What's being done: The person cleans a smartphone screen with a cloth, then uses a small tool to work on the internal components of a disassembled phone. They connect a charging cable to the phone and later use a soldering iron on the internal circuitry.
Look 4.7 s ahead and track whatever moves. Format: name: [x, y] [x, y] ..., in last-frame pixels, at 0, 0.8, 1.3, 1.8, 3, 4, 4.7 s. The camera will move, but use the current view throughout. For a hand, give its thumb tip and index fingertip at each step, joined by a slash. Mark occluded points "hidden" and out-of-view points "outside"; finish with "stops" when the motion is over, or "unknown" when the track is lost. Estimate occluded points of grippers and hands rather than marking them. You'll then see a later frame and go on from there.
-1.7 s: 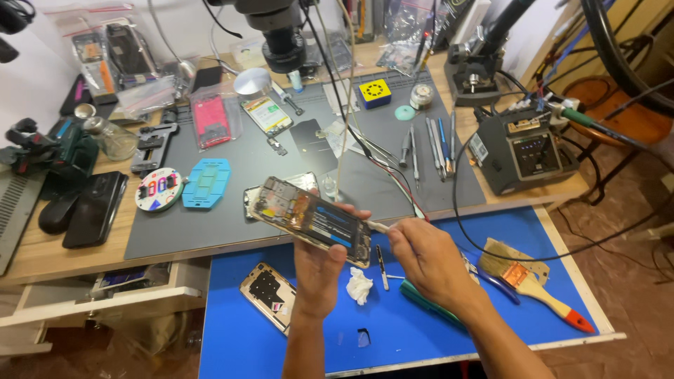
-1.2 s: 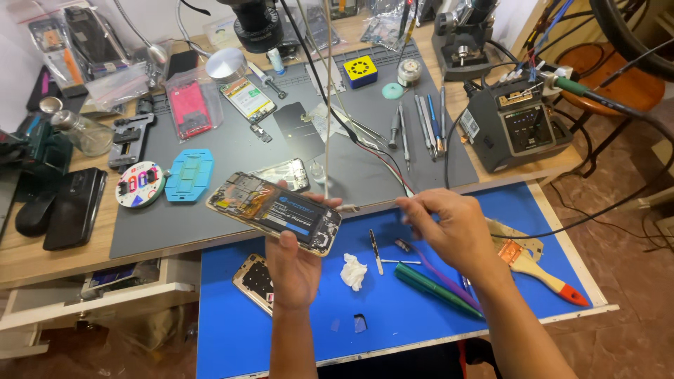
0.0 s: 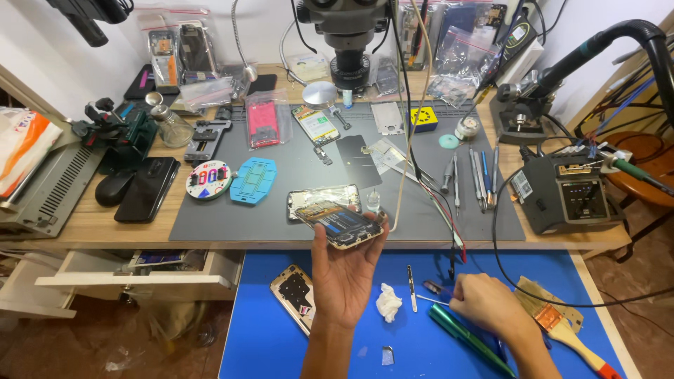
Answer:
gold smartphone with back cover removed: [339, 223] [380, 231] [371, 230] [370, 227] [359, 236] stops
purple toothbrush: [447, 292] [428, 265] [433, 256] [430, 254] [417, 264] stops
beige charging cable: [409, 137] [422, 124] [421, 124] [422, 117] [419, 124] [419, 129] [416, 132]
left hand: [317, 227]/[349, 209] [372, 233]/[396, 213] [371, 235]/[387, 211] [370, 232]/[385, 206] [360, 240]/[374, 215] stops
right hand: [460, 303]/[460, 307] [441, 283]/[440, 274] [442, 270]/[441, 268] [438, 274]/[440, 265] [428, 278]/[426, 273] stops

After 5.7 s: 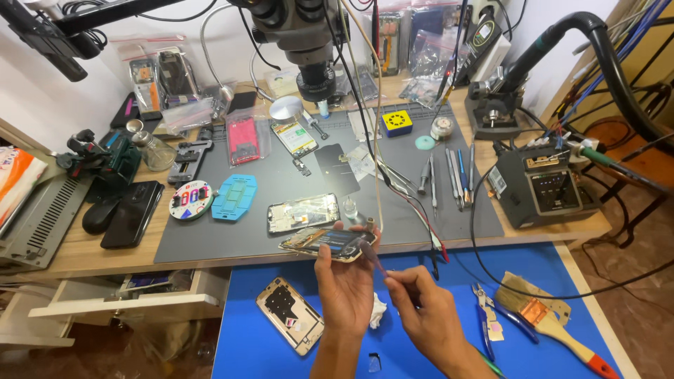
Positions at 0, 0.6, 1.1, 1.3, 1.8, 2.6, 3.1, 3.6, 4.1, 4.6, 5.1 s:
gold smartphone with back cover removed: [327, 244] [330, 245] [329, 245] [330, 243] [328, 241] [331, 243] [327, 244] [326, 246] [331, 249] [378, 265] [362, 250]
purple toothbrush: [384, 274] [388, 271] [391, 268] [387, 276] [404, 261] [392, 273] [382, 282] [389, 274] [437, 248] [461, 250] [427, 257]
beige charging cable: [376, 137] [377, 137] [376, 137] [378, 136] [377, 135] [377, 138] [376, 137] [375, 141] [372, 140] [360, 141] [367, 142]
left hand: [322, 247]/[342, 226] [324, 249]/[345, 226] [322, 247]/[347, 226] [322, 247]/[347, 223] [312, 245]/[342, 223] [308, 246]/[339, 228] [313, 249]/[342, 222] [314, 249]/[341, 224] [343, 257]/[342, 223] [413, 301]/[394, 240] [385, 276]/[378, 230]
right hand: [391, 286]/[390, 280] [396, 286]/[395, 276] [398, 282]/[398, 275] [396, 290]/[395, 280] [412, 278]/[414, 267] [401, 283]/[398, 290] [390, 296]/[389, 285] [395, 286]/[395, 279] [445, 262]/[445, 255] [425, 258]/[423, 254] [433, 266]/[423, 256]

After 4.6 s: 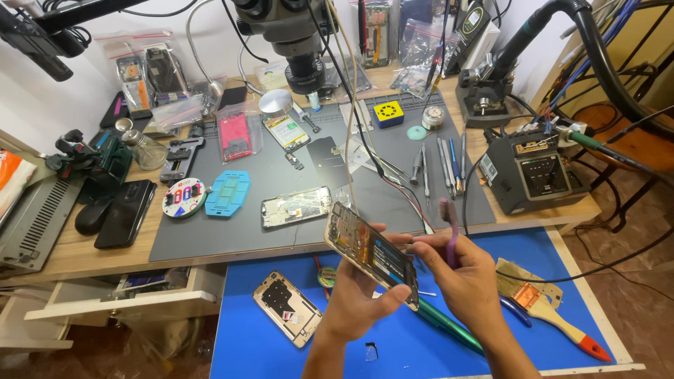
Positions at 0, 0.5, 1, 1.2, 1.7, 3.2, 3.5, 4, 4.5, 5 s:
gold smartphone with back cover removed: [371, 255] [354, 240] [349, 239] [345, 237] [333, 239] [334, 255] [328, 252] [330, 257] [330, 258] [316, 251]
purple toothbrush: [453, 238] [420, 246] [415, 250] [426, 245] [429, 241] [401, 250] [400, 248] [400, 253] [397, 249] [398, 244]
left hand: [406, 289]/[386, 230] [377, 265]/[370, 220] [368, 259]/[364, 221] [372, 255]/[357, 218] [353, 265]/[351, 217] [379, 275]/[336, 225] [371, 272]/[330, 225] [377, 277]/[332, 229] [379, 279]/[331, 230] [350, 274]/[326, 223]
right hand: [418, 247]/[416, 243] [426, 254]/[416, 245] [424, 259]/[411, 249] [432, 250]/[416, 240] [437, 242]/[423, 250] [406, 266]/[393, 257] [405, 265]/[391, 261] [404, 269]/[392, 258] [404, 265]/[392, 255] [404, 260]/[392, 251]

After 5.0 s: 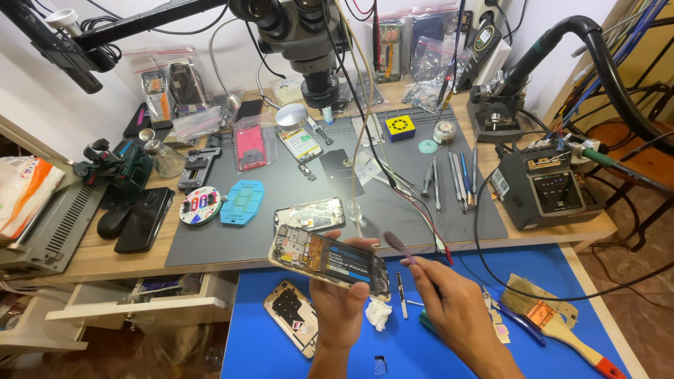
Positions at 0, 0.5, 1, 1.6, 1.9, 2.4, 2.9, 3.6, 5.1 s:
gold smartphone with back cover removed: [330, 261] [328, 261] [326, 262] [335, 269] [334, 270] [341, 270] [350, 257] [339, 255] [330, 255]
purple toothbrush: [410, 256] [402, 263] [409, 265] [431, 261] [433, 255] [422, 265] [413, 310] stops
beige charging cable: [358, 142] [358, 144] [361, 145] [367, 145] [368, 145] [368, 147] [367, 129] [398, 139] [417, 143]
left hand: [363, 284]/[340, 234] [360, 285]/[339, 235] [352, 288]/[339, 236] [359, 299]/[351, 238] [360, 306]/[351, 240] [368, 307]/[358, 241] [366, 283]/[368, 230] [325, 258]/[356, 234] [360, 269]/[343, 232]
right hand: [415, 272]/[403, 263] [412, 279]/[399, 267] [419, 281]/[404, 270] [439, 267]/[421, 259] [441, 259]/[425, 259] [431, 269]/[414, 266] [420, 271]/[409, 246] [430, 278]/[414, 258] [402, 279]/[404, 279]

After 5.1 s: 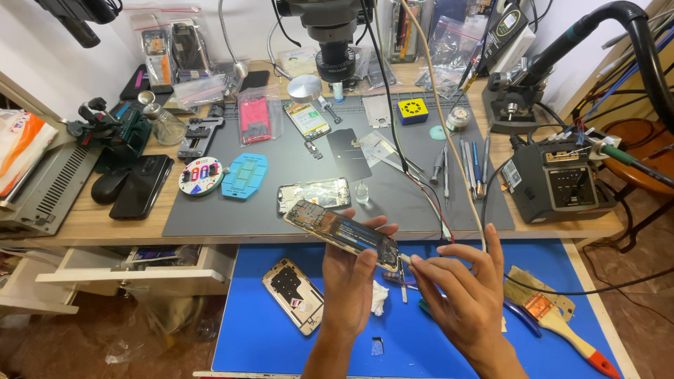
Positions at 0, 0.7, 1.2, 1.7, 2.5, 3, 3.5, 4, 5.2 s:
gold smartphone with back cover removed: [341, 235] [343, 230] [345, 227] [354, 244] [358, 248] [358, 245] [387, 209] [416, 202] [354, 202]
beige charging cable: [442, 124] [433, 91] [439, 84] [436, 89] [441, 96] [438, 95] [417, 98] [413, 85] [405, 100]
left hand: [372, 251]/[354, 212] [371, 249]/[357, 210] [374, 247]/[353, 201] [387, 278]/[365, 207] [398, 286]/[370, 210] [399, 283]/[367, 205] [438, 238]/[383, 193] [403, 237]/[387, 194] [377, 230]/[374, 200]
right hand: [413, 263]/[416, 263] [414, 267]/[415, 262] [412, 261]/[414, 256] [422, 264]/[418, 252] [429, 269]/[425, 260] [431, 269]/[425, 259] [439, 263]/[436, 239] [462, 244]/[463, 226] [414, 251]/[415, 238]

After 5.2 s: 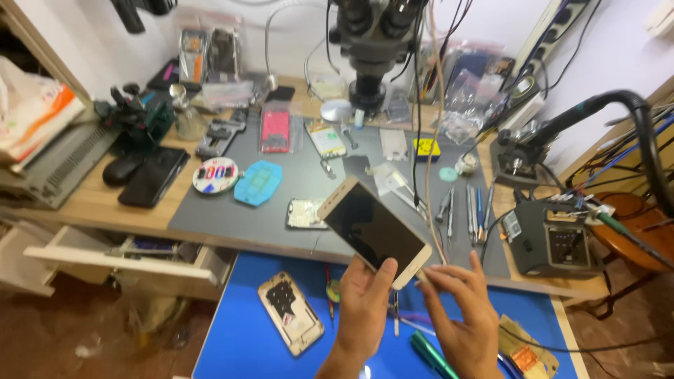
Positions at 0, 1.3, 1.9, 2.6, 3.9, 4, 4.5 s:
gold smartphone with back cover removed: [374, 232] [372, 239] [375, 241] [378, 248] [351, 228] [362, 227] [467, 224]
beige charging cable: [432, 147] [431, 142] [435, 151] [444, 152] [442, 132] stops
left hand: [392, 261]/[392, 233] [389, 256]/[381, 230] [394, 259]/[389, 233] [399, 265]/[389, 237] [376, 246]/[356, 213] [384, 247]/[367, 212] [487, 227]/[494, 206]
right hand: [423, 287]/[426, 275] [411, 281]/[412, 279] [411, 288]/[417, 283] [433, 286]/[426, 287] [489, 264]/[490, 255] [593, 259]/[621, 255] [607, 243]/[615, 246]

